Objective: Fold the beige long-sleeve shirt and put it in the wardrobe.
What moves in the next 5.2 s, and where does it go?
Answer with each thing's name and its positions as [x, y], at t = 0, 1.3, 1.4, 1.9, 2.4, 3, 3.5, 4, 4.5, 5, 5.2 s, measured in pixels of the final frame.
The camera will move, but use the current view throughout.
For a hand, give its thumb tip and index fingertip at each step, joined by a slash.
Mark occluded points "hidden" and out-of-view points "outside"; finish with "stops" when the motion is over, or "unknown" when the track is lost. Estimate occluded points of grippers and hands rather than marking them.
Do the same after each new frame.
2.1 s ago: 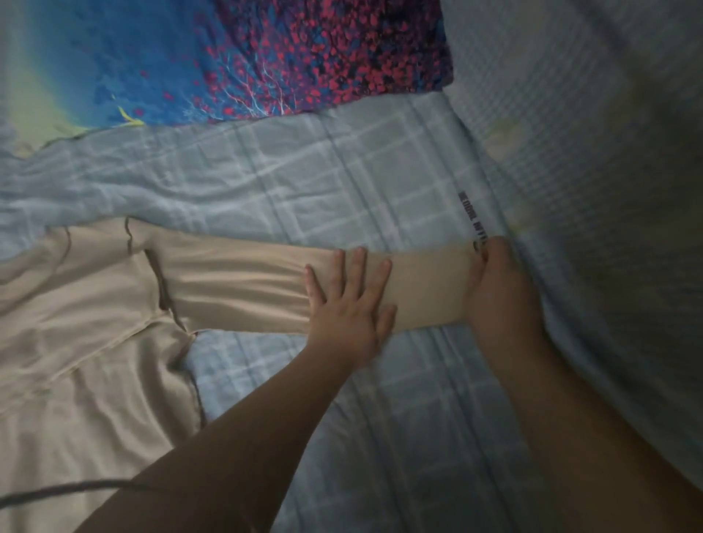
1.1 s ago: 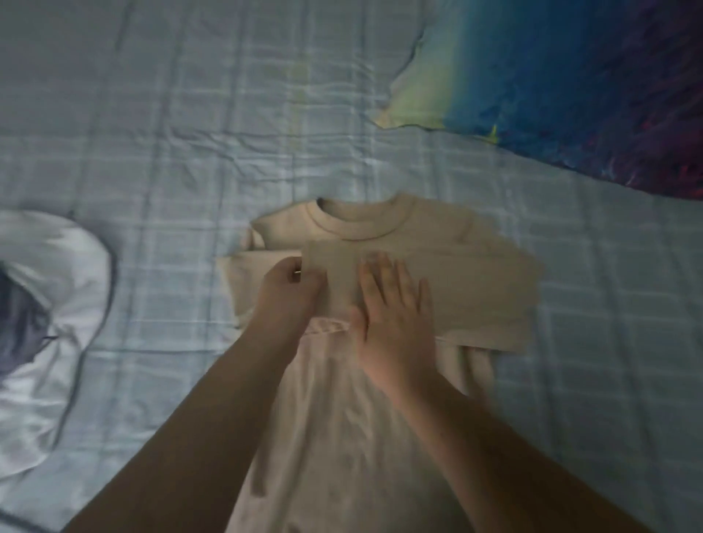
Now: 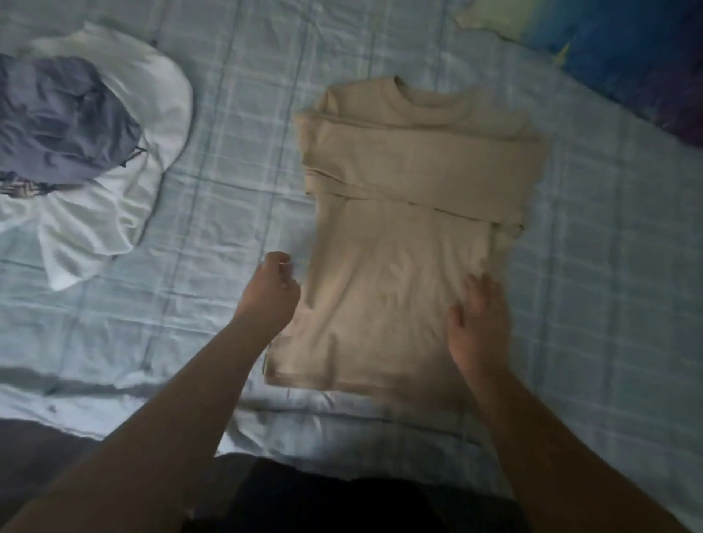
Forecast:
beige long-sleeve shirt: [401, 247] [411, 298] [412, 301] [423, 259] [412, 204] [414, 197] [415, 196] [416, 193] [410, 187] stops
left hand: [290, 278]/[290, 262] [271, 456]/[276, 447] [269, 454]/[275, 446] [263, 263]/[273, 263] [304, 107]/[311, 109] [330, 111]/[320, 81] [346, 222]/[345, 188] [361, 217]/[360, 185] [559, 176]/[538, 165] [528, 163]/[537, 150] [524, 170]/[542, 150]
right hand: [459, 309]/[471, 285] [517, 456]/[514, 457] [530, 457]/[525, 457] [594, 294]/[587, 291] [548, 155]/[541, 150] [526, 133]/[542, 125] [485, 223]/[497, 198] [500, 226]/[506, 201] [521, 243]/[521, 245] [520, 243]/[518, 249] [514, 239]/[522, 239]

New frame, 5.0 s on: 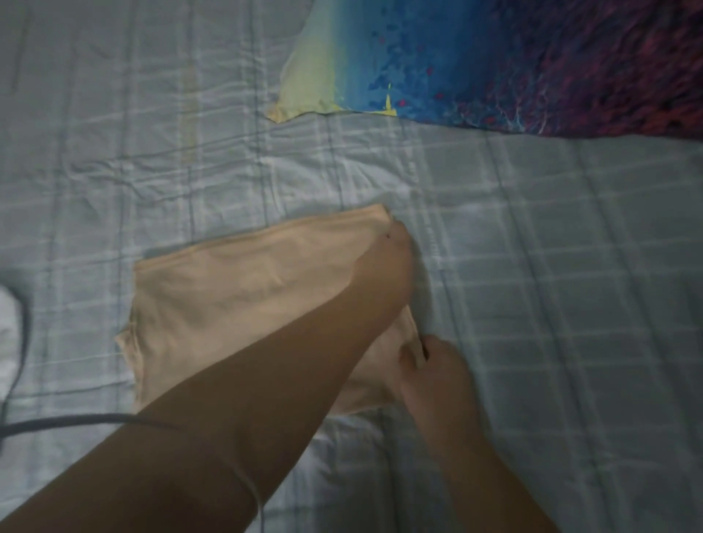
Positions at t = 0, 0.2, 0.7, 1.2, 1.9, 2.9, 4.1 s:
beige long-sleeve shirt: [266, 319] [252, 326] [160, 347] [168, 348] [189, 341] [190, 424] [189, 369]
left hand: [383, 248]/[393, 225] [373, 264]/[389, 230] [123, 301]/[145, 259] [113, 330]/[129, 300] [197, 406]/[189, 362] outside/[172, 481] [134, 366]/[102, 349]
right hand: [407, 347]/[412, 353] [387, 357]/[395, 355] [128, 451]/[108, 414] [129, 472]/[106, 438] [226, 401]/[228, 353] [254, 514]/[243, 465] [234, 311]/[255, 299]

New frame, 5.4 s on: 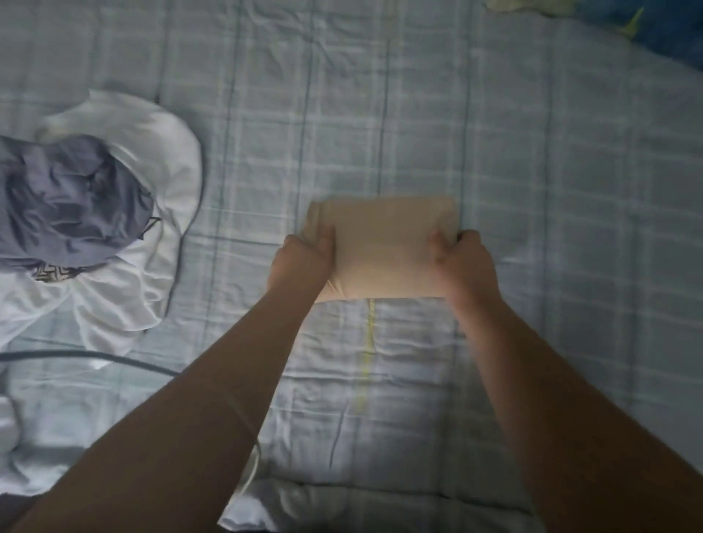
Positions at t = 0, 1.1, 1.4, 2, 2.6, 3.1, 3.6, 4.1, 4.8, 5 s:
beige long-sleeve shirt: [382, 247] hidden hidden hidden hidden hidden hidden outside hidden hidden

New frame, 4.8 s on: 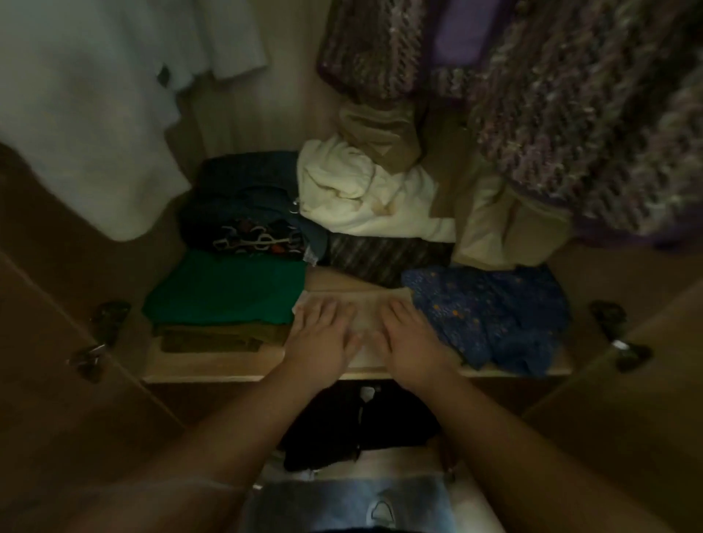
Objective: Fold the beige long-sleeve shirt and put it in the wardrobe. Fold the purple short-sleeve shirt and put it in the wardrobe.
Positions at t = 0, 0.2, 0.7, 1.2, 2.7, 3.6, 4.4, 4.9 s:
left hand: [359, 334]/[350, 303] [412, 381]/[406, 341] outside unknown
right hand: [377, 332]/[383, 305] [444, 390]/[460, 349] outside unknown

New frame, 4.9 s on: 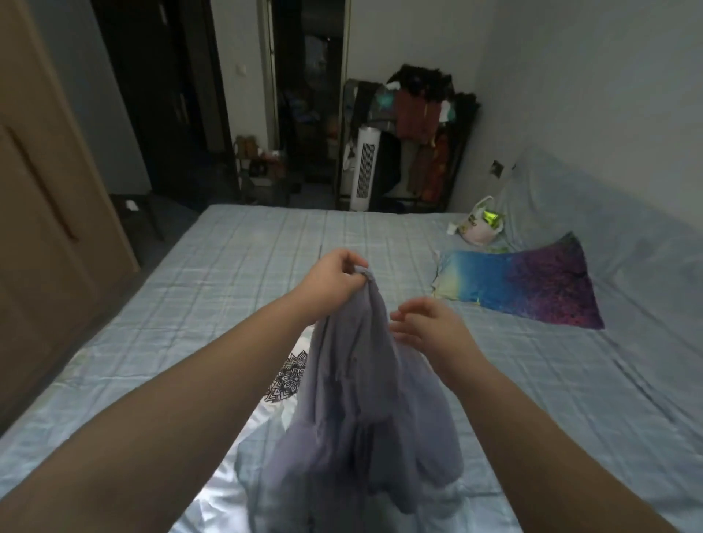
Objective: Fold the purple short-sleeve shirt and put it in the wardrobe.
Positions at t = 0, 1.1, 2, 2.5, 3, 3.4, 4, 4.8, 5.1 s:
purple short-sleeve polo shirt: [362, 401] [389, 403] [427, 394] [364, 344] [407, 315] [454, 303] [497, 314] [522, 378] [487, 377]
left hand: [362, 275]/[366, 266] [366, 344]/[375, 296] [356, 271]/[375, 239] [341, 218]/[343, 224] [354, 166]/[354, 178] [394, 163]/[394, 167] [422, 191]/[403, 210] [432, 230]/[413, 244] [401, 281]/[391, 289]
right hand: [403, 322]/[400, 311] [447, 240]/[442, 234] [570, 231]/[547, 228] [534, 194]/[524, 203] [518, 197]/[511, 198] [537, 191]/[534, 193] [604, 198]/[600, 208] [600, 237]/[608, 248] [514, 278]/[520, 284]

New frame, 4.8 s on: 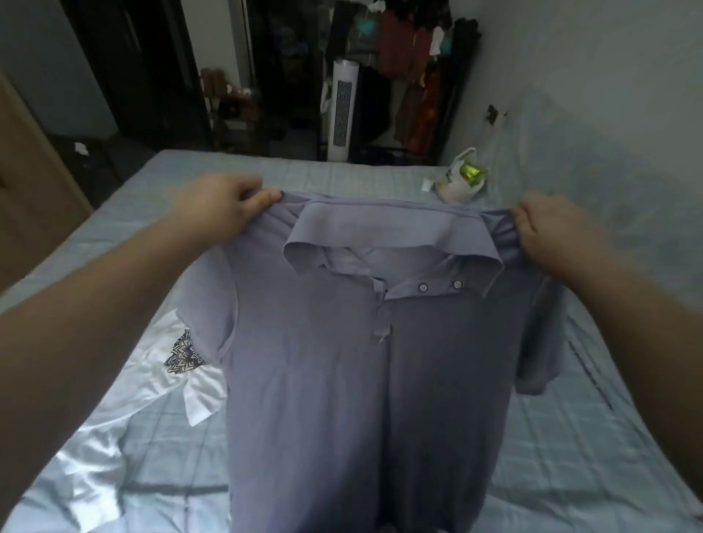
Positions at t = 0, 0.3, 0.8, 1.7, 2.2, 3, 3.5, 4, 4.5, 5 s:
purple short-sleeve polo shirt: [373, 390] [375, 373] [357, 356] [354, 348] [353, 353] [334, 339] [334, 338] [343, 332] [350, 344] [351, 350]
left hand: [275, 192]/[248, 210] [301, 250]/[285, 259] [303, 278]/[298, 281] [334, 303]/[333, 290] [320, 302]/[320, 292] [250, 308]/[251, 311] [243, 310]/[240, 316] [297, 301]/[294, 301] [304, 324]/[307, 318] [284, 356]/[292, 339]
right hand: [516, 207]/[525, 222] [441, 250]/[449, 257] [392, 278]/[397, 282] [363, 300]/[365, 288] [364, 303]/[361, 285] [285, 322]/[287, 309] [274, 326]/[282, 312] [309, 325]/[314, 309] [327, 329]/[326, 313] [325, 318]/[323, 314]

